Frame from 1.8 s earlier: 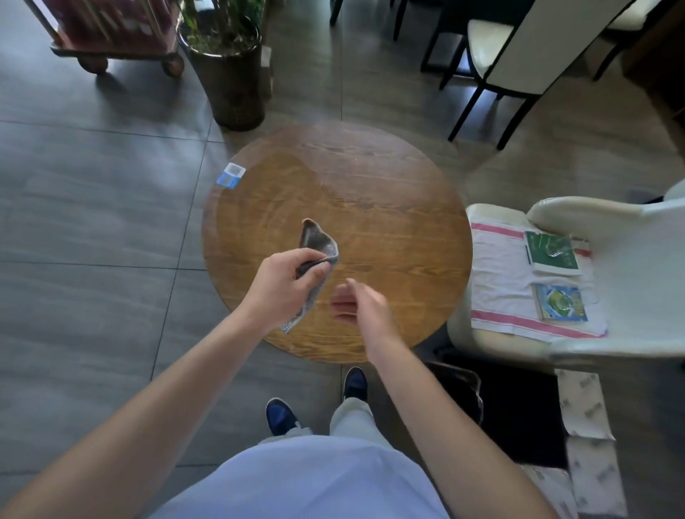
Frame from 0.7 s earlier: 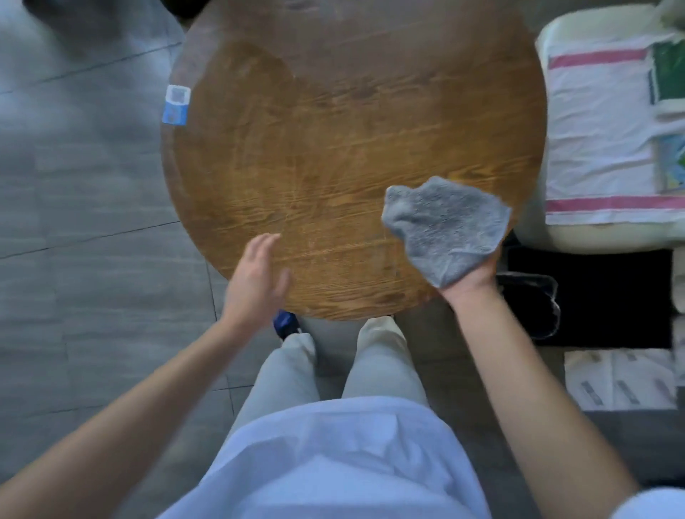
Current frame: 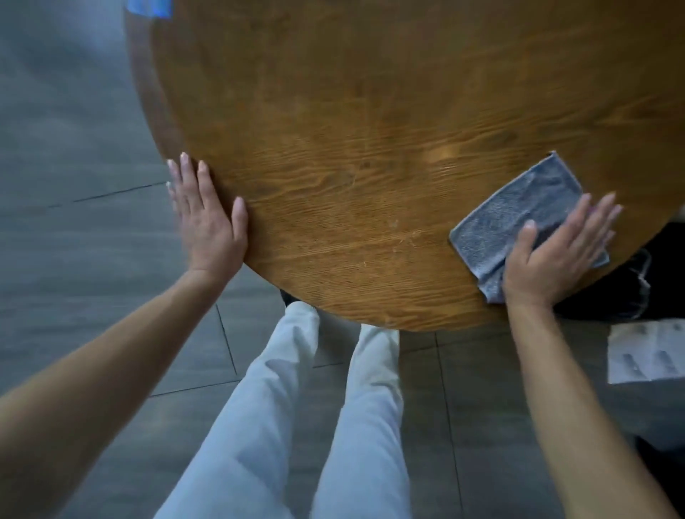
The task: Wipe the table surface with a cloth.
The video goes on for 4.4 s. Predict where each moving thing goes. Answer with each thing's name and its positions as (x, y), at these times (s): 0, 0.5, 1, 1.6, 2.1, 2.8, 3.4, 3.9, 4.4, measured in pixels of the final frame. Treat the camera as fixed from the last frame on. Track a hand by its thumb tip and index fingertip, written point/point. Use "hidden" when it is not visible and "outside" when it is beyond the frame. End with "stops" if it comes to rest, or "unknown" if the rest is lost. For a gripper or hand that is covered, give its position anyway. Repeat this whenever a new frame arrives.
gray cleaning cloth: (524, 225) (489, 224) (384, 202) (353, 161) (311, 51) outside outside outside (328, 187)
left hand: (237, 195)/(197, 164) (245, 183)/(208, 148) (244, 183)/(208, 148) (222, 161)/(194, 128) stops
right hand: (540, 218)/(592, 199) (465, 220)/(506, 188) (374, 209)/(396, 167) (315, 194)/(329, 149) (277, 96)/(279, 46) (401, 20)/outside (367, 22)/outside outside (340, 174)/(326, 170)

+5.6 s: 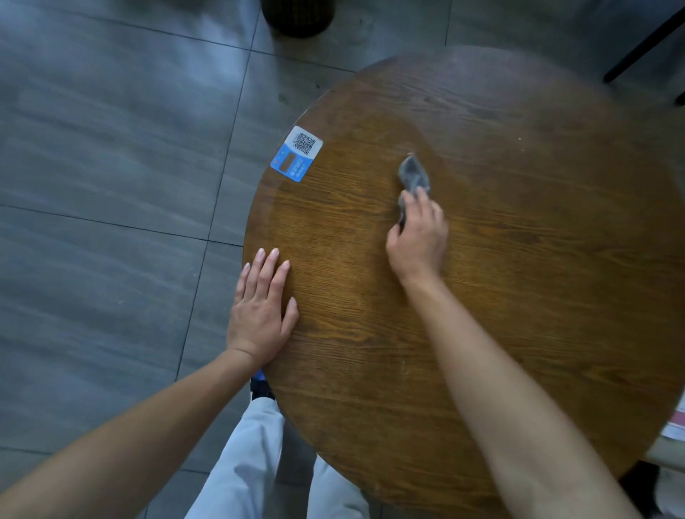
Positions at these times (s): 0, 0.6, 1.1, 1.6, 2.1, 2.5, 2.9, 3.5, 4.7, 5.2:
gray cleaning cloth: (413, 184) (444, 324) (390, 368) (371, 332) (400, 285) (331, 293) (303, 407) (425, 387) hidden hidden
left hand: (290, 297)/(283, 261) (295, 299)/(282, 263) (297, 304)/(284, 266) (286, 316)/(277, 278) (281, 314)/(277, 278) (280, 315)/(278, 279) (277, 315)/(278, 282) (323, 330)/(311, 289) unknown
right hand: (398, 227)/(407, 197) (431, 347)/(444, 320) (377, 392)/(387, 367) (361, 354)/(373, 332) (393, 296)/(403, 272) (332, 318)/(331, 302) (309, 430)/(302, 411) (429, 384)/(425, 351) unknown

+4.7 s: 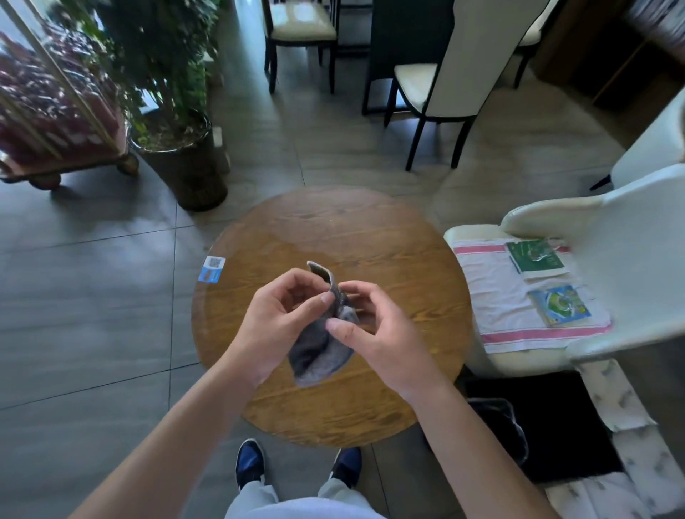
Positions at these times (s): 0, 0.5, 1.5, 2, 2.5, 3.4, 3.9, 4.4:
gray cleaning cloth: (321, 334) (345, 349) (307, 510) outside (598, 497) (515, 415) (506, 289) (485, 188)
left hand: (330, 298)/(328, 291) (331, 305)/(330, 269) (296, 468)/(316, 448) outside/(444, 469) outside/(532, 506) (494, 373)/(506, 357) (479, 270)/(492, 267) (471, 161)/(480, 159)
right hand: (330, 321)/(339, 287) (365, 330)/(358, 297) (317, 466)/(299, 448) (456, 488)/(449, 493) (649, 453)/(626, 485) (556, 393)/(534, 396) (551, 296)/(534, 272) (509, 181)/(497, 172)

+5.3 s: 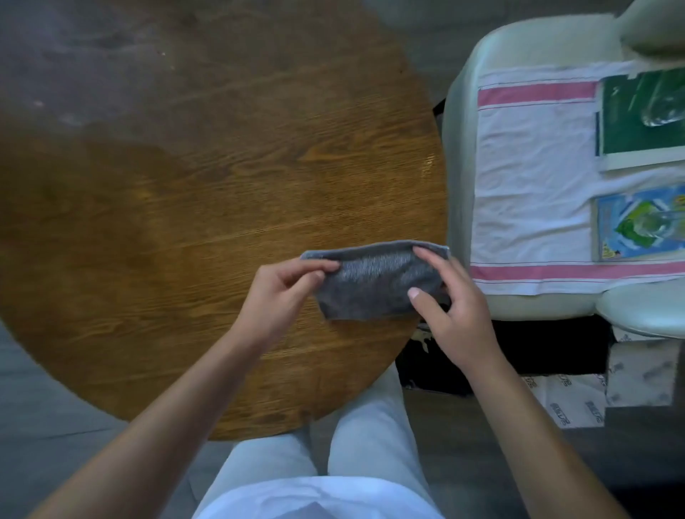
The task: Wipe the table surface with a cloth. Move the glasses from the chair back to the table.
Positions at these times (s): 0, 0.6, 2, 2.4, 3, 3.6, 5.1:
gray cleaning cloth: (372, 280) (371, 179) (369, 185) stops
left hand: (318, 275)/(337, 269) (331, 143)/(337, 129) (315, 183)/(307, 143) (116, 366)/(102, 280) unknown
right hand: (411, 288)/(410, 250) (410, 184)/(421, 136) (426, 167)/(425, 141) (406, 399)/(417, 335) unknown

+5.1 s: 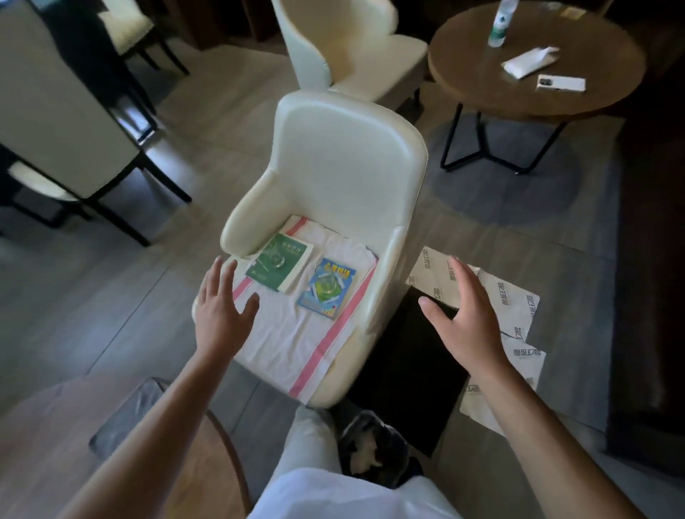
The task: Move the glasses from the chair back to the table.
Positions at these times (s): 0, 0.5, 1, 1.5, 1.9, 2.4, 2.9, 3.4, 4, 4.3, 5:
clear drinking glass: (276, 258) (276, 258) (276, 258) (276, 258) (276, 258) (272, 253) (269, 245) (259, 226) (252, 203) (301, 271) outside
clear drinking glass: (329, 286) (329, 286) (329, 286) (329, 286) (329, 286) (327, 280) (327, 274) (318, 248) (354, 243) (441, 309) outside
left hand: (254, 299)/(232, 265) (230, 257)/(214, 234) (252, 255)/(232, 238) (276, 249)/(264, 229) (275, 251)/(267, 232) (275, 252)/(269, 242) (269, 245)/(262, 232) (258, 224)/(245, 204) (252, 203)/(236, 175) (323, 282)/(294, 229) unknown
right hand: (424, 300)/(450, 258) (349, 263)/(372, 228) (306, 271)/(335, 245) (303, 277)/(328, 250) (314, 285)/(327, 259) (316, 285)/(321, 266) (315, 272)/(324, 259) (309, 240)/(318, 227) (338, 212)/(350, 206) (444, 302)/(441, 264) unknown

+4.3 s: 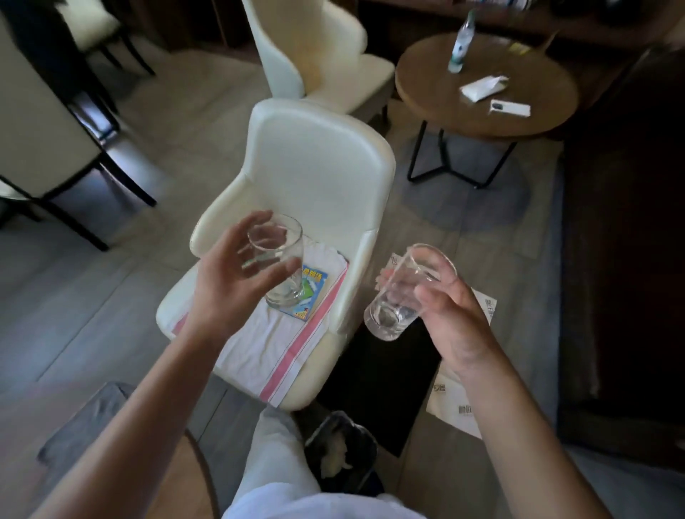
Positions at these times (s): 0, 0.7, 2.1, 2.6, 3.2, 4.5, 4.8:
clear drinking glass: (279, 260) (255, 393) hidden hidden outside outside outside
clear drinking glass: (408, 292) (585, 464) hidden hidden outside outside outside
left hand: (302, 265)/(275, 217) outside/(236, 353) unknown
right hand: (409, 279)/(407, 251) outside/(548, 359) unknown

